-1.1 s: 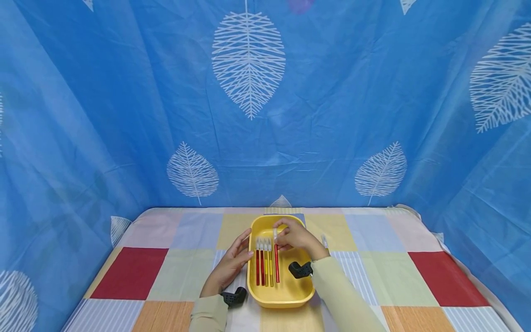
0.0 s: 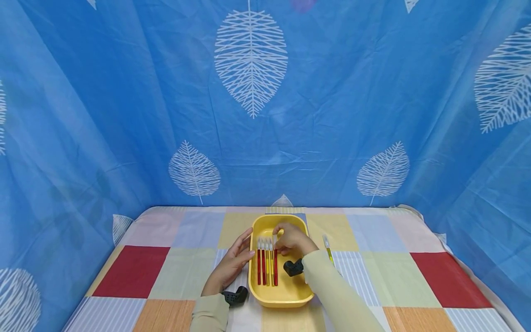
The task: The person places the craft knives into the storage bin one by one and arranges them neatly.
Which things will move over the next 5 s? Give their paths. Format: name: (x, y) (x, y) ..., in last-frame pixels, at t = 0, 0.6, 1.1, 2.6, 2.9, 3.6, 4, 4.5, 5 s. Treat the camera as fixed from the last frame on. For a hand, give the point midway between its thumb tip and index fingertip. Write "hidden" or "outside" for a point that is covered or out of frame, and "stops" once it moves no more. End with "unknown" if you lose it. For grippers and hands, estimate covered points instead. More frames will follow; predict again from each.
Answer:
right hand: (275, 243) (276, 243) (277, 236) (318, 226) (325, 228) (330, 236) (330, 238) (327, 241) (327, 241)

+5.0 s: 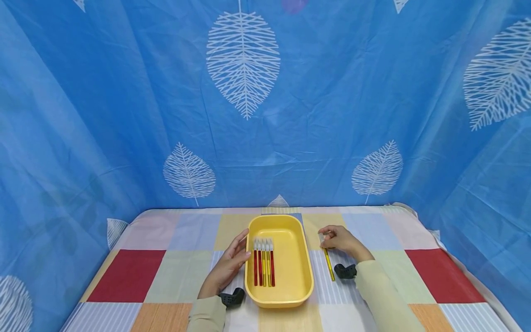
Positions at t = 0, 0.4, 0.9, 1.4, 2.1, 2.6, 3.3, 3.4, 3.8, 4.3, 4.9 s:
yellow craft knife: (327, 258) (328, 257) (329, 254) (328, 250) (309, 249) (294, 250) (281, 250) (280, 251) (278, 253) (276, 257) (276, 262)
right hand: (323, 240) (323, 237) (326, 233) (325, 227) (309, 224) (293, 226) (282, 229) (281, 229) (278, 232) (274, 236) (274, 243)

